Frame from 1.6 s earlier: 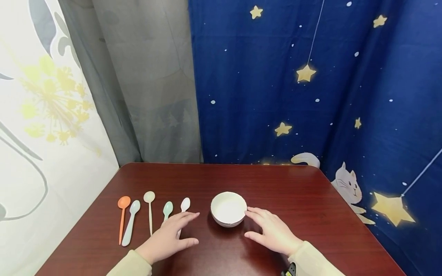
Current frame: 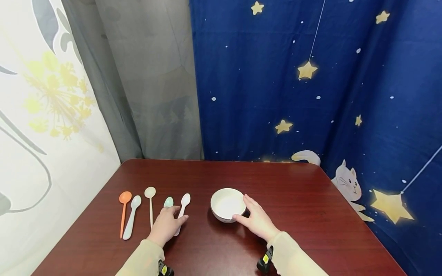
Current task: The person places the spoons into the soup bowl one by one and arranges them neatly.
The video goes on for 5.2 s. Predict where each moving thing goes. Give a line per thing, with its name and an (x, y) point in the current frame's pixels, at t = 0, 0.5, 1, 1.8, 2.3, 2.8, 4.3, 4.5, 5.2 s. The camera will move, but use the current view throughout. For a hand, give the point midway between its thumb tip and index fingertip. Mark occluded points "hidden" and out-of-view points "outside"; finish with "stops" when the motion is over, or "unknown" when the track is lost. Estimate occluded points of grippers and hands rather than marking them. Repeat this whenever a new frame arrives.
pale pink plastic spoon: (182, 212) (182, 211) (182, 210) (185, 210) (185, 211) (187, 209) (190, 211) (190, 213) (189, 206)
left hand: (178, 212) (176, 214) (178, 216) (180, 217) (180, 218) (182, 216) (173, 207) (174, 206) (172, 200)

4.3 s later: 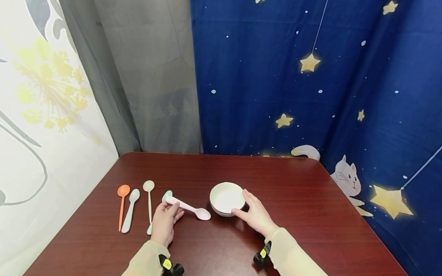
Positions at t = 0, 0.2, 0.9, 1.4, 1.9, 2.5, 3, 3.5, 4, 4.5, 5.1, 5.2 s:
pale pink plastic spoon: (189, 208) (189, 209) (187, 203) (191, 194) (205, 182) (218, 181) (224, 185) (226, 185) (227, 186) (227, 188) (227, 192) (227, 192)
left hand: (172, 201) (173, 201) (170, 194) (176, 184) (193, 171) (210, 168) (218, 171) (221, 171) (222, 173) (222, 174) (220, 174) (218, 174)

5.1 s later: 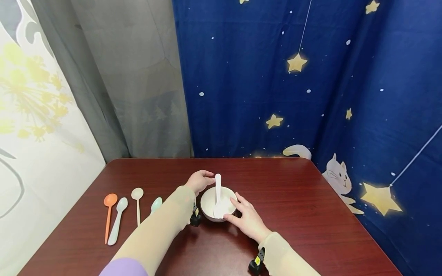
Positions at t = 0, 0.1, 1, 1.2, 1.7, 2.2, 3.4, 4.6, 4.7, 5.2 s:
mint green plastic spoon: (155, 205) (155, 205) (155, 205) (155, 205) (155, 205) (155, 205) (145, 227) (151, 225) stops
left hand: (210, 178) (209, 178) (172, 185) (163, 187) (148, 199) (145, 210) (145, 224) (149, 224) (148, 226) (146, 228)

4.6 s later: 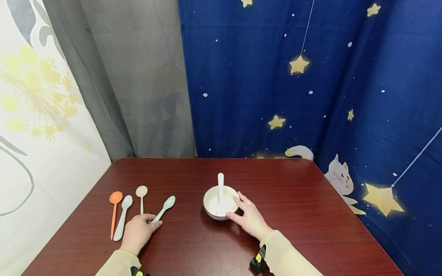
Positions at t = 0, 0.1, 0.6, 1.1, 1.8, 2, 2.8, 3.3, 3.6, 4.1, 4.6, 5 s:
mint green plastic spoon: (158, 216) (158, 216) (159, 216) (160, 215) (158, 212) (158, 210) (161, 212) (166, 203) (171, 197) (183, 186) (199, 180) (209, 183)
left hand: (153, 221) (152, 223) (150, 225) (151, 223) (149, 216) (145, 212) (145, 202) (152, 192) (157, 184) (171, 171) (189, 166) (200, 169)

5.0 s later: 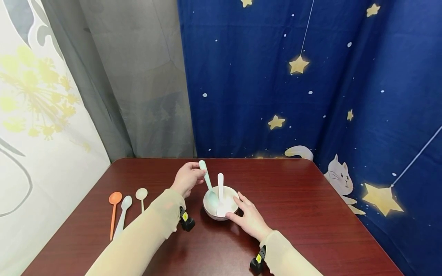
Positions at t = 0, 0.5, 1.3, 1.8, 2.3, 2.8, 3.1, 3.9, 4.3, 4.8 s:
mint green plastic spoon: (209, 183) (215, 188) (215, 192) (217, 193) (219, 195) stops
left hand: (200, 169) (207, 173) (209, 178) (212, 179) (215, 181) (215, 182) (210, 180) (190, 179) (178, 185) (167, 191)

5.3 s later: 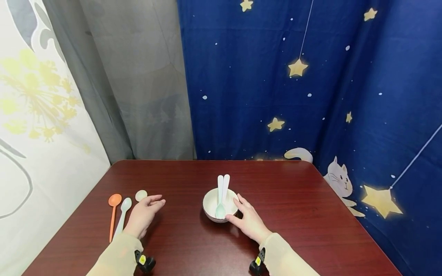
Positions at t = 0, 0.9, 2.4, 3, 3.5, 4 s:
cream round-headed spoon: (141, 197) (142, 211) (147, 209) stops
left hand: (158, 199) (139, 206) (143, 208) (142, 216) (142, 217) (142, 211)

